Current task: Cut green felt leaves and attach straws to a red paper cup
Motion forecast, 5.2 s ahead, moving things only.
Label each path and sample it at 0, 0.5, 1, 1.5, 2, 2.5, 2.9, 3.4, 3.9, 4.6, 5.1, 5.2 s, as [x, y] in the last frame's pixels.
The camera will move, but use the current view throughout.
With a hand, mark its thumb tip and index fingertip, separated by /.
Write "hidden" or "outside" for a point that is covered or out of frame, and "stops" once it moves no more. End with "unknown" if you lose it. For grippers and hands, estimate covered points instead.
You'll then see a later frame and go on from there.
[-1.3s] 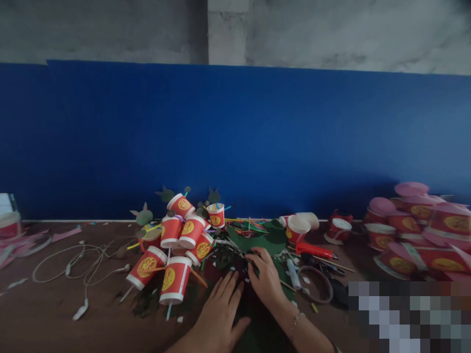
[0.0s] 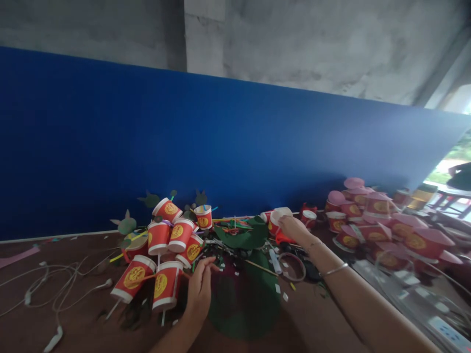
red paper cup: hidden [282, 201] [212, 263] [213, 268] [220, 268] [217, 260] [217, 258] [217, 254] [219, 256] stops
dark-handled scissors: [237, 257] [237, 257] [239, 258] [242, 258] [244, 259] [253, 262] [250, 278] [254, 285] [249, 284] [250, 288] stops
left hand: [209, 265]/[215, 260] [213, 267]/[216, 260] [222, 272]/[206, 252] [214, 268]/[208, 253] [220, 270]/[214, 251] [224, 266]/[207, 244] [219, 264]/[215, 253] [218, 263]/[221, 262] [218, 263]/[221, 264] [219, 266]/[221, 267] [220, 266]/[223, 263] [220, 266]/[224, 263]

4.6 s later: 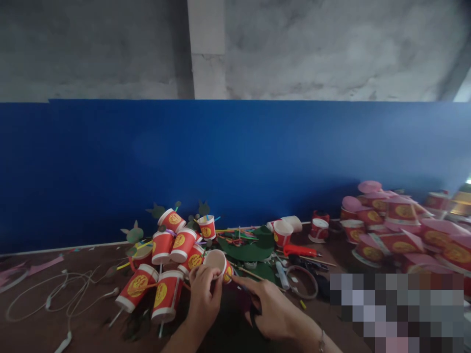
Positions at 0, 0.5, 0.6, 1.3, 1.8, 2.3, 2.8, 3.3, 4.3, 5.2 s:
red paper cup: [218, 267] [220, 270] [219, 269] [217, 268] [216, 268] [216, 267] [219, 266] [217, 266] [235, 278] [234, 280]
dark-handled scissors: [250, 302] [252, 304] [250, 305] [242, 304] [243, 308] [242, 304] [243, 302] [246, 294] [251, 278] [252, 275]
left hand: [220, 278]/[222, 280] [221, 278]/[225, 275] [221, 278]/[225, 275] [219, 277]/[226, 278] [219, 277]/[226, 277] [219, 277]/[226, 276] [221, 279]/[229, 279] [221, 279]/[226, 281] [225, 282]/[221, 264] unknown
right hand: [254, 318]/[233, 282] [250, 322]/[232, 283] [252, 323]/[232, 283] [251, 324]/[230, 281] [250, 325]/[230, 281] [249, 325]/[229, 280] [244, 320]/[229, 280] unknown

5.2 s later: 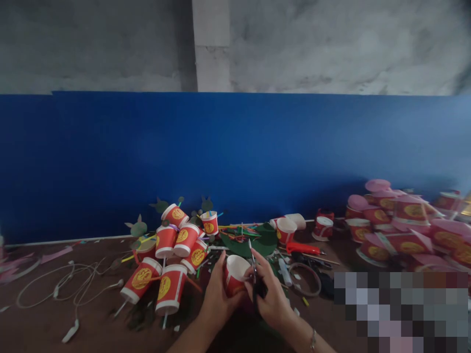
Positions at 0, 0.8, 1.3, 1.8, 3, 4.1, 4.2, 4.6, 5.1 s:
red paper cup: [237, 275] [228, 261] [222, 261] [224, 266] [224, 268] [224, 278] [223, 278] [221, 277] [226, 283]
dark-handled scissors: [255, 271] [259, 281] [251, 275] hidden [250, 296] stops
wooden stick: hidden hidden hidden hidden [277, 288] [278, 260] [280, 263] [282, 271] [288, 281]
right hand: [249, 283]/[253, 250] [251, 288]/[250, 252] [250, 293]/[250, 251] unknown

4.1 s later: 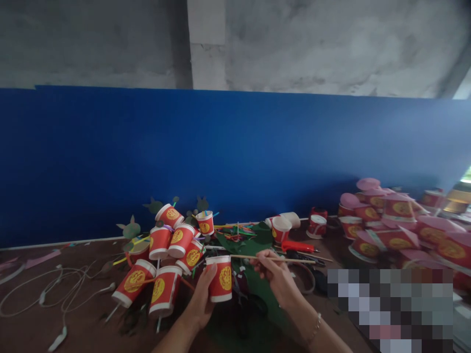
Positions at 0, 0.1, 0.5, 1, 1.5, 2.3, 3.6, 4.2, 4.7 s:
red paper cup: [219, 278] [219, 279] [216, 278] [222, 284] [223, 288] [228, 272] [223, 264] [223, 267] [223, 268]
wooden stick: [273, 259] [275, 262] [278, 270] [282, 279] [280, 291] [252, 290] [260, 313] [256, 314] [254, 315]
left hand: [218, 265]/[224, 264] [218, 264]/[224, 264] [217, 263]/[222, 266] [226, 272]/[225, 266] [227, 275]/[231, 273] [228, 278]/[230, 276] [221, 274]/[226, 272] [229, 279]/[219, 254] [231, 282]/[221, 254]
right hand: [258, 256]/[259, 260] [257, 258]/[259, 263] [254, 266]/[252, 271] [254, 269]/[251, 278] [249, 275]/[236, 275] [246, 282]/[232, 280] [237, 279]/[235, 300] [238, 285]/[234, 307] [238, 290]/[233, 310]

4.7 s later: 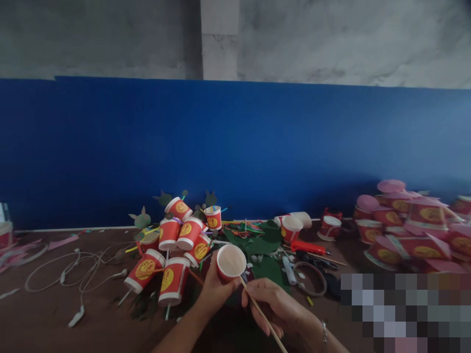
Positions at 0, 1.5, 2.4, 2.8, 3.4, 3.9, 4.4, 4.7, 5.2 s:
dark-handled scissors: [252, 290] [252, 290] [252, 290] [252, 290] [252, 290] [249, 284] [265, 269] [259, 279] [261, 281]
wooden stick: [262, 313] [251, 309] [238, 283] [261, 313] [273, 278] [289, 266] stops
left hand: [239, 278]/[229, 250] [234, 275]/[225, 247] [235, 277]/[229, 248] [234, 272]/[224, 245] [236, 271]/[223, 250] [234, 269]/[223, 248] [234, 271]/[223, 247] [237, 274]/[229, 252] [239, 278]/[232, 255]
right hand: [246, 287]/[241, 307] [240, 283]/[238, 301] [237, 280]/[242, 299] [244, 275]/[242, 289] [265, 270]/[259, 262] [265, 300]/[248, 272] [263, 268]/[254, 246] [256, 277]/[242, 263] [257, 281]/[241, 266]

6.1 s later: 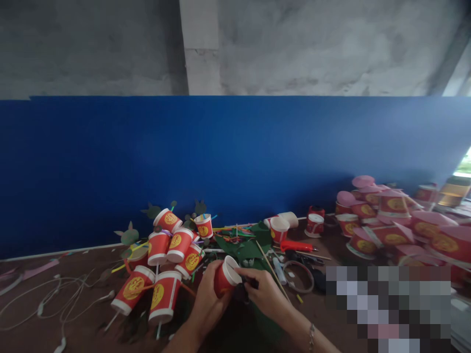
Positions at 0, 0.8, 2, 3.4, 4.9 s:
red paper cup: [227, 276] [228, 277] [214, 270] [223, 269] [250, 299]
wooden stick: [272, 270] [272, 270] [272, 270] [251, 306] [248, 295]
left hand: [231, 287]/[225, 263] [230, 288]/[226, 265] [221, 276]/[212, 258] [226, 280]/[218, 257] [252, 321]/[249, 283]
right hand: [249, 286]/[233, 272] [248, 288]/[232, 274] [252, 288]/[235, 273] [241, 283]/[242, 300] [251, 258]/[248, 275]

